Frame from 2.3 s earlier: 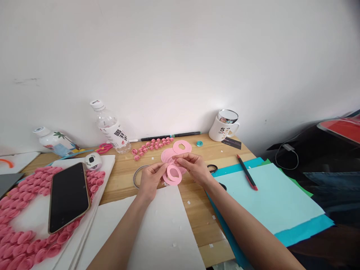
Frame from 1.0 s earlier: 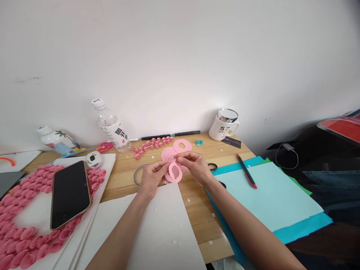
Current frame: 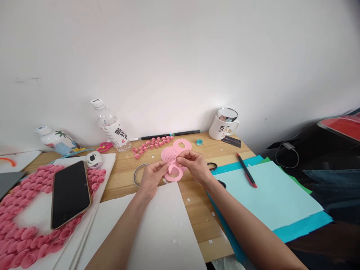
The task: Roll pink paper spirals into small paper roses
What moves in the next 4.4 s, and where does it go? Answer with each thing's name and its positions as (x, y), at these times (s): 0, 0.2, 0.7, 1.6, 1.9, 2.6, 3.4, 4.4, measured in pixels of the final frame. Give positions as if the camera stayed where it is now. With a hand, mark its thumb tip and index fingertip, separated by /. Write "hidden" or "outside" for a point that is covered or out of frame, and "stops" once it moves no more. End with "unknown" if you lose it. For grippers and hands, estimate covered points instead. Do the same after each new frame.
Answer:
left hand: (173, 165)/(173, 165) (175, 166)/(175, 164) (173, 167)/(174, 164) (172, 165)/(175, 166) (172, 165)/(175, 167) (173, 167)/(176, 169) (168, 163)/(167, 172) (172, 165)/(175, 166)

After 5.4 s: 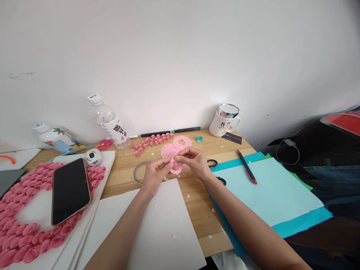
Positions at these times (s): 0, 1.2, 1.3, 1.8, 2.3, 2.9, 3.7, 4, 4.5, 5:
pink paper spiral: (175, 165) (173, 165) (174, 165) (175, 167) (173, 164) (175, 164) (173, 164) (173, 163) (172, 162) (171, 158)
left hand: (176, 163)/(178, 165) (171, 161)/(175, 164) (173, 161)/(175, 163) (173, 163)/(175, 161) (171, 162)/(173, 162) (173, 164)/(174, 163) (172, 163)/(172, 162) stops

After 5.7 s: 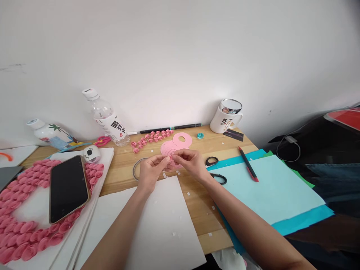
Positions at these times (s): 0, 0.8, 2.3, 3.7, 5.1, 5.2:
right hand: (173, 157)/(173, 159) (174, 158)/(172, 161) (175, 162)/(176, 166) (172, 161)/(174, 165) (173, 161)/(172, 165) (172, 161)/(169, 163)

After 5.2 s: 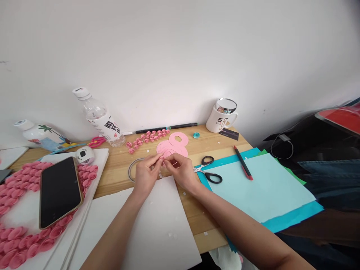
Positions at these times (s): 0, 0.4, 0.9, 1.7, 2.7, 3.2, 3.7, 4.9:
pink paper spiral: (163, 157) (147, 152) (147, 153) (142, 152) (138, 151) (138, 151) (139, 151) (143, 152)
thin roll of tape: (133, 170) (149, 171) (153, 160) (153, 161) (150, 158) (150, 158) (150, 159) (153, 159)
black-handled scissors: (204, 170) (204, 170) (204, 170) (204, 170) (199, 170) (193, 156) (169, 160) (175, 157)
left hand: (163, 160)/(166, 155) (148, 154)/(152, 150) (148, 155)/(151, 151) (143, 153)/(143, 147) (140, 152)/(138, 147) (140, 152)/(139, 148) (141, 151)/(140, 148) (143, 152)/(143, 149)
right hand: (167, 162)/(164, 164) (156, 177)/(147, 176) (156, 169)/(153, 167) (172, 160)/(164, 146) (214, 173)/(197, 170) (193, 161)/(188, 148) (165, 170)/(165, 163) (169, 168)/(171, 162)

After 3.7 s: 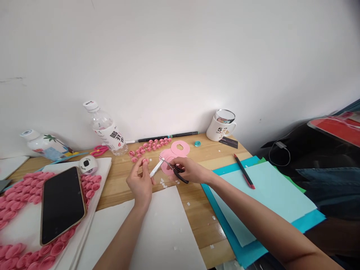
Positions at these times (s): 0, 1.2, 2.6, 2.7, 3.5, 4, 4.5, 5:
pink paper spiral: (145, 160) (148, 161) (163, 167) (163, 167) (164, 168) (167, 167) stops
thin roll of tape: (156, 169) (159, 168) (164, 174) (165, 174) (158, 170) stops
black-handled scissors: (175, 170) (181, 167) (201, 177) (201, 176) (209, 175) stops
left hand: (147, 161)/(146, 157) (149, 161)/(148, 158) (162, 169)/(166, 166) (162, 169)/(166, 166) (163, 166)/(164, 162) (169, 170)/(168, 164) stops
right hand: (170, 179)/(170, 172) (175, 177)/(176, 171) (199, 172)/(200, 176) (199, 172)/(200, 176) (167, 171)/(170, 176) (169, 171)/(171, 177) (172, 171)/(173, 178) (172, 172)/(173, 178)

